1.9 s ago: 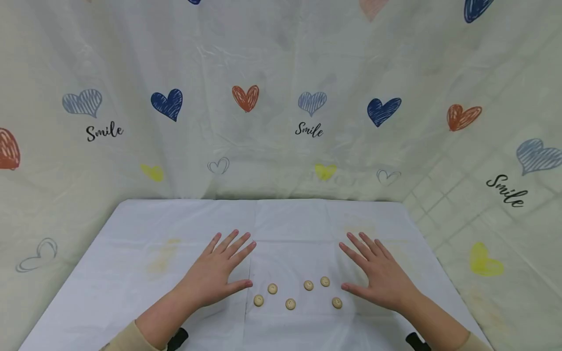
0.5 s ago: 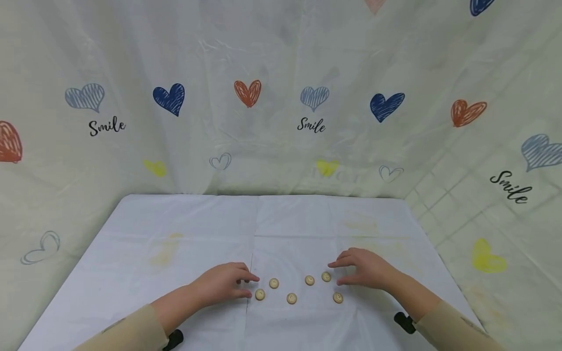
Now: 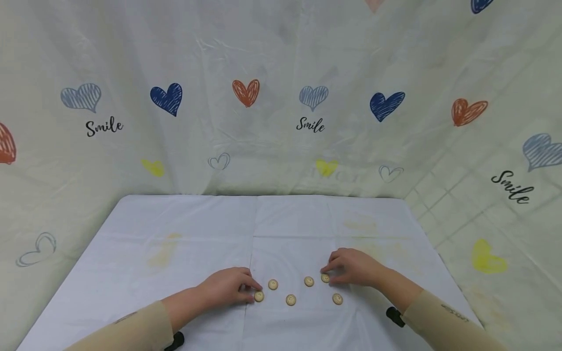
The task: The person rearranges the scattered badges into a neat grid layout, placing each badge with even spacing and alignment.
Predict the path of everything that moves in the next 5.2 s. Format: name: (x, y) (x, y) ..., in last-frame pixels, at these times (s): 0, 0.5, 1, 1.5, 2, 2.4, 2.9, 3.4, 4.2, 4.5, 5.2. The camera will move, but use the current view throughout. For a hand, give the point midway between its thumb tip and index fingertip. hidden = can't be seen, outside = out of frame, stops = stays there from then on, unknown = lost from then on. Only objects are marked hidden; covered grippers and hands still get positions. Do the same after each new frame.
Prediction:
round tan badge: (326, 278) (325, 278) (324, 273) (304, 257) (277, 244) (270, 242) stops
right hand: (334, 280) (334, 281) (331, 276) (312, 260) (285, 246) (277, 245) (278, 244) (289, 258) (321, 279) (317, 283) (315, 283)

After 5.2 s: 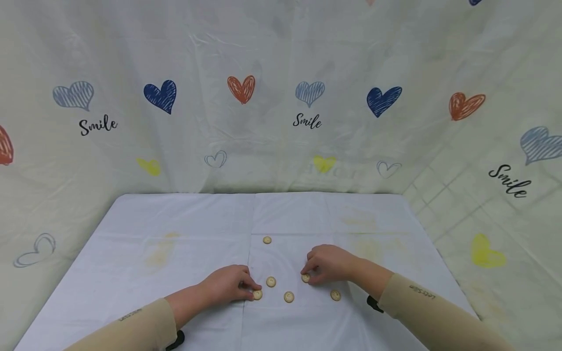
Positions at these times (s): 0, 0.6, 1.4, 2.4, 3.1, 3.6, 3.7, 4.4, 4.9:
round tan badge: (306, 278) (304, 266) (289, 238) stops
right hand: (313, 280) (313, 269) (298, 241) (299, 239) (314, 256) (340, 277) (342, 280) (344, 298) (343, 297)

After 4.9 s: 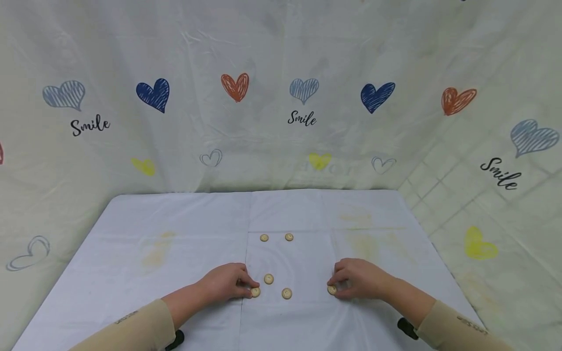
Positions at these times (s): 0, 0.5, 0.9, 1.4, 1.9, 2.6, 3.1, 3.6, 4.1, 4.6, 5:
round tan badge: (332, 290) (327, 269) (322, 251) (317, 237) stops
right hand: (340, 293) (335, 272) (329, 254) (325, 240) (323, 239) (324, 235) (319, 248) (300, 273) (294, 293) (293, 297) (294, 290)

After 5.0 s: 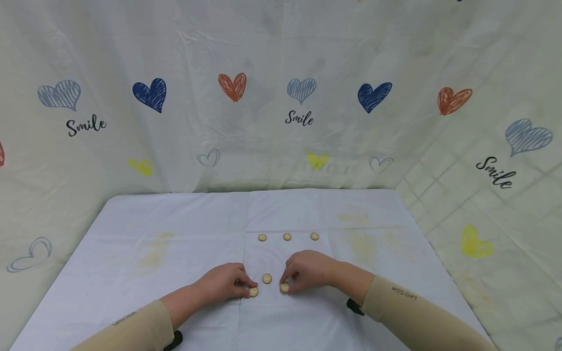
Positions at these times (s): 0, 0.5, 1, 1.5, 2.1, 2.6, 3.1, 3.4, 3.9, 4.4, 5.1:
round tan badge: (284, 288) (296, 264) (315, 247) (317, 250) stops
round tan badge: (267, 279) (267, 279) (267, 279) (267, 279) (267, 279) (267, 279) (267, 279) (267, 279) (265, 279) (270, 268) (290, 243)
right hand: (292, 290) (305, 267) (323, 250) (326, 252) (326, 249) (314, 255) (283, 272) (277, 278) (273, 281) (277, 271) (299, 245)

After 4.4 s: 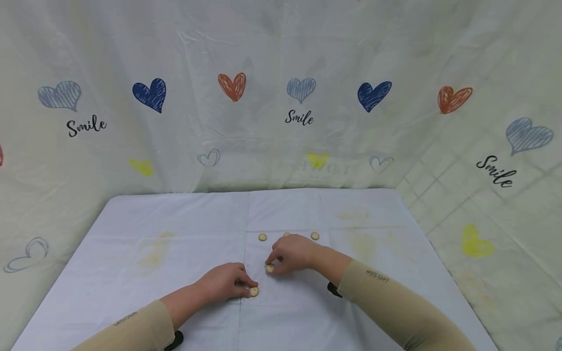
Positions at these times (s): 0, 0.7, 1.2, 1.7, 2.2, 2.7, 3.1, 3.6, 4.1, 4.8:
round tan badge: (270, 268) (290, 242) (289, 250) stops
round tan badge: (254, 292) (254, 292) (254, 292) (254, 292) (254, 292) (254, 292) (254, 291) (254, 291) (254, 291) (254, 256)
right hand: (277, 271) (299, 245) (297, 252) (296, 251) (300, 245) (315, 245) (326, 246) (327, 251) stops

